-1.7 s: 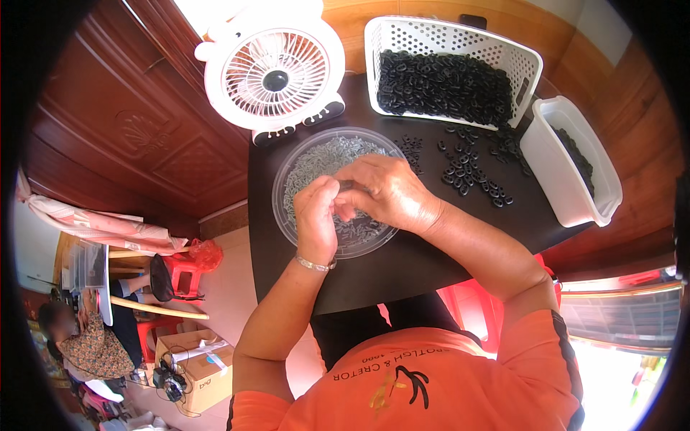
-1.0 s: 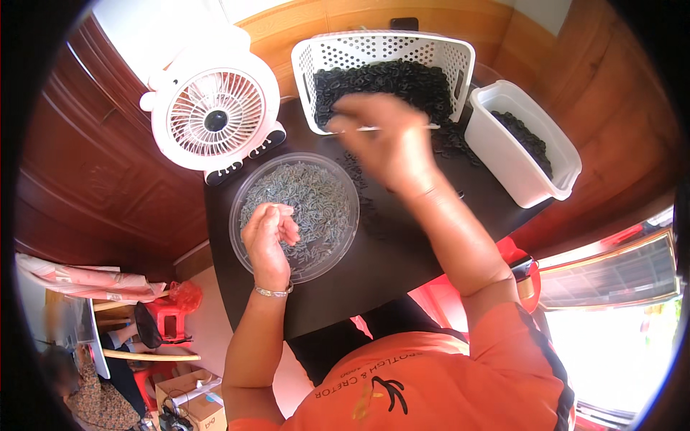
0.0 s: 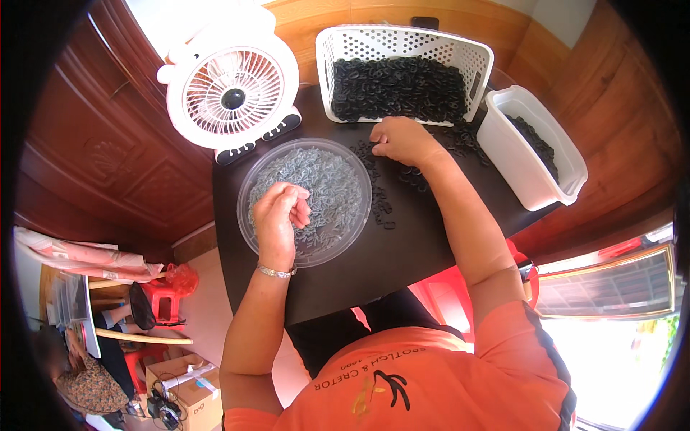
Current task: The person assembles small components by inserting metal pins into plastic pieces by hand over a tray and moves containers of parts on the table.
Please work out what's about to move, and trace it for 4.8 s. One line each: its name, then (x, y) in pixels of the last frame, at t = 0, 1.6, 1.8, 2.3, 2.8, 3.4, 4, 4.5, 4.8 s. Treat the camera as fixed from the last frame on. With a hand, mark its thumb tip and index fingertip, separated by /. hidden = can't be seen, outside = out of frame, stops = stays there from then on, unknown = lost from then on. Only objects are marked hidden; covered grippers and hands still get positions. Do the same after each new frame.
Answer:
left hand: (290, 191)/(304, 197) (289, 185)/(304, 189) (295, 185)/(302, 192) (281, 184)/(287, 190) (283, 185)/(291, 190) (300, 189)/(306, 192) (293, 188)/(298, 193) (297, 189)/(301, 195) (301, 191)/(306, 198)
right hand: (378, 149)/(377, 141) (308, 194)/(305, 184) (309, 196)/(305, 182) (329, 201)/(324, 194) (314, 178)/(312, 180) (312, 180)/(312, 183) (308, 175)/(313, 182) (306, 178)/(312, 183) (307, 184)/(313, 186)

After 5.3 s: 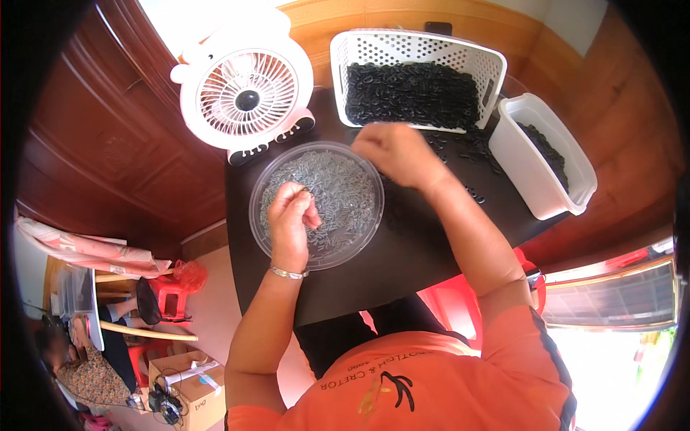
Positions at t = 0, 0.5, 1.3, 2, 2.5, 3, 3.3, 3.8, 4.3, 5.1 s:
small black plastic ring: (307, 192) (308, 192) (328, 198) (319, 204) (318, 195) (313, 193) (314, 194) (315, 194) hidden hidden
black oval plastic piece: hidden hidden (335, 171) (323, 191) (326, 176) (322, 176) (318, 181) (316, 183) (312, 185) (313, 191)
left hand: (304, 193)/(309, 197) (301, 193)/(307, 199) (318, 196)/(329, 200) (309, 199)/(318, 206) (309, 193)/(318, 198) (304, 190)/(313, 196) (305, 190)/(312, 195) (308, 192)/(314, 197) (305, 191)/(312, 195) (304, 188)/(315, 190)
right hand: (361, 147)/(364, 146) (417, 167)/(420, 157) (343, 173)/(330, 160) (326, 190)/(318, 187) (332, 177)/(325, 172) (330, 175)/(325, 168) (328, 180)/(323, 173) (326, 188)/(321, 176) (317, 202)/(314, 183) (316, 207)/(306, 183)

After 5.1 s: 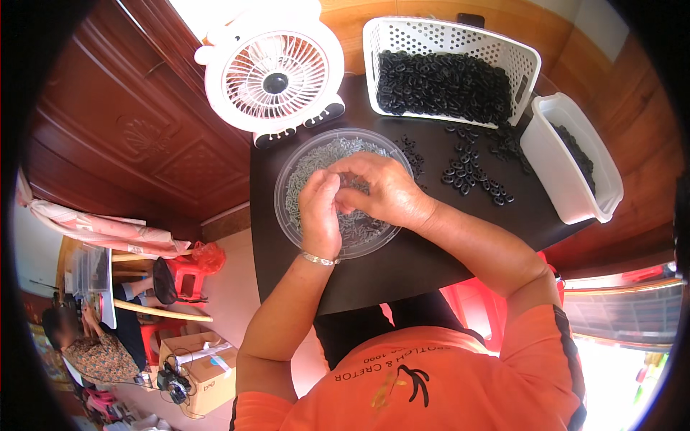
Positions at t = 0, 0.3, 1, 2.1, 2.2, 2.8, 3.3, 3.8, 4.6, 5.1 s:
left hand: (332, 176)/(343, 178) (329, 179)/(345, 182) (328, 185)/(344, 195) (299, 184)/(303, 176) (293, 183)/(297, 175) (290, 181)/(295, 177) (314, 182)/(319, 179) (325, 180)/(328, 179) (328, 175)/(330, 178) (336, 176)/(347, 181)
right hand: (343, 196)/(334, 171) (342, 196)/(336, 171) (342, 204)/(337, 182) (588, 102)/(600, 87) (578, 93)/(591, 76) (471, 133)/(464, 131) (452, 138)/(455, 131) (423, 139)/(409, 129) (429, 156)/(426, 153) (364, 168)/(356, 158)

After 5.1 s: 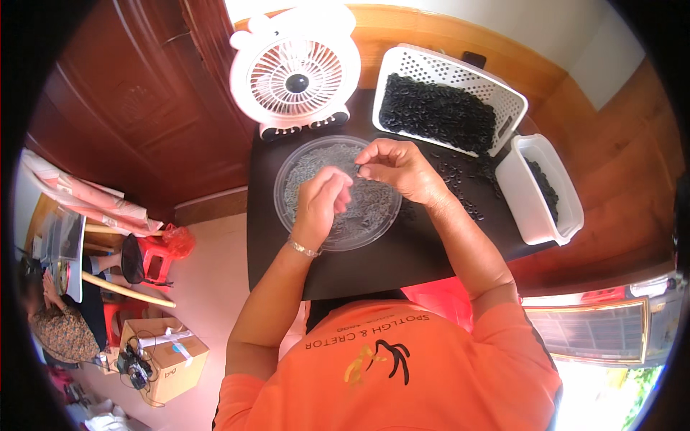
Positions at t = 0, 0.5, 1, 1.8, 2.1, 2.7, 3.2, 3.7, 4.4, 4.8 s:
small black plastic ring: (359, 169) (341, 177) (333, 174) (335, 179) (336, 178) (313, 170) (343, 182) (341, 179) stops
left hand: (339, 177)/(346, 183) (336, 178)/(338, 189) (330, 179)/(335, 187) (330, 174)/(337, 187) (332, 178)/(337, 185) (307, 168)/(313, 173) (340, 187)/(341, 186) (339, 184)/(342, 189) stops
right hand: (364, 174)/(358, 164) (347, 182)/(344, 180) (339, 178)/(338, 176) (343, 182)/(341, 175) (343, 184)/(338, 173) (352, 196)/(350, 190) (350, 172)/(352, 179) (347, 179)/(348, 186) (350, 174)/(350, 176) (347, 179)/(350, 183)

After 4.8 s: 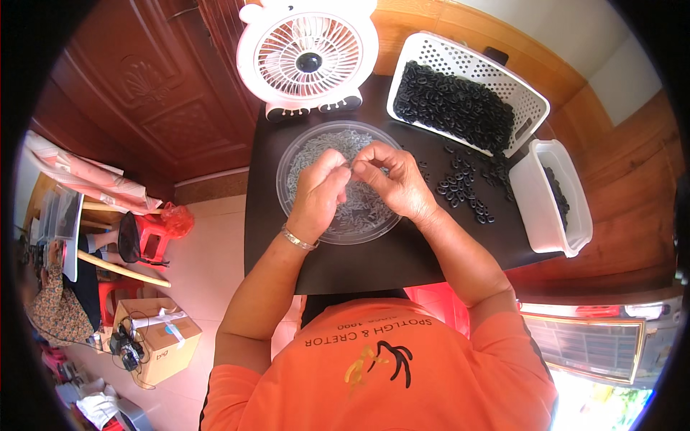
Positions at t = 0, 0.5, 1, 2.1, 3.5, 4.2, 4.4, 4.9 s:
black oval plastic piece: hidden hidden hidden (364, 158) (344, 162) (347, 167) (350, 170) (349, 173)
right hand: (357, 168)/(360, 172) (360, 168)/(362, 172) (363, 166)/(364, 167) (371, 161)/(364, 149) (345, 181)/(347, 160) (346, 184)/(347, 161) (346, 184)/(348, 160) (346, 183)/(350, 168)

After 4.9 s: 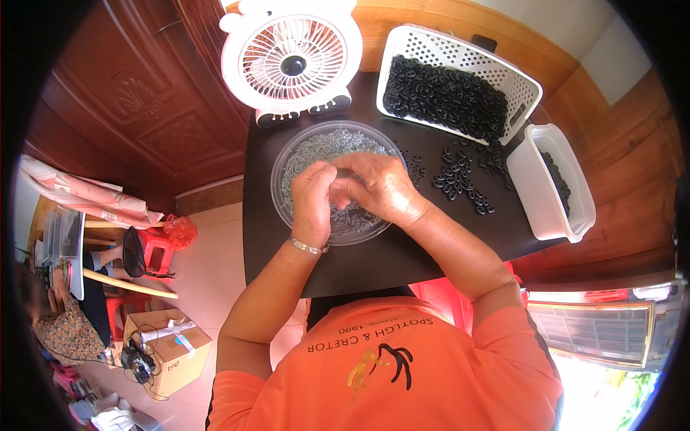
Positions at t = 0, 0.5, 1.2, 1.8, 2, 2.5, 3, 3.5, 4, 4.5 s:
small black plastic ring: hidden hidden hidden hidden hidden (335, 162) (335, 167) (322, 159) (320, 160) (339, 165)
left hand: (330, 169)/(340, 179) (329, 164)/(341, 172) (339, 168)/(346, 176) (339, 170)/(347, 178) (342, 167)/(349, 176) (331, 163)/(340, 171) (325, 161)/(331, 169) (314, 156)/(319, 161) (312, 156)/(318, 160) (332, 164)/(336, 169)
right hand: (339, 184)/(341, 169) (426, 113)/(432, 99) (465, 138)/(463, 133) (454, 153)/(455, 149) (453, 149)/(455, 145) (342, 170)/(338, 161) (346, 179)/(343, 164) (351, 198)/(350, 191) (344, 202)/(344, 197) (355, 160)/(348, 158)

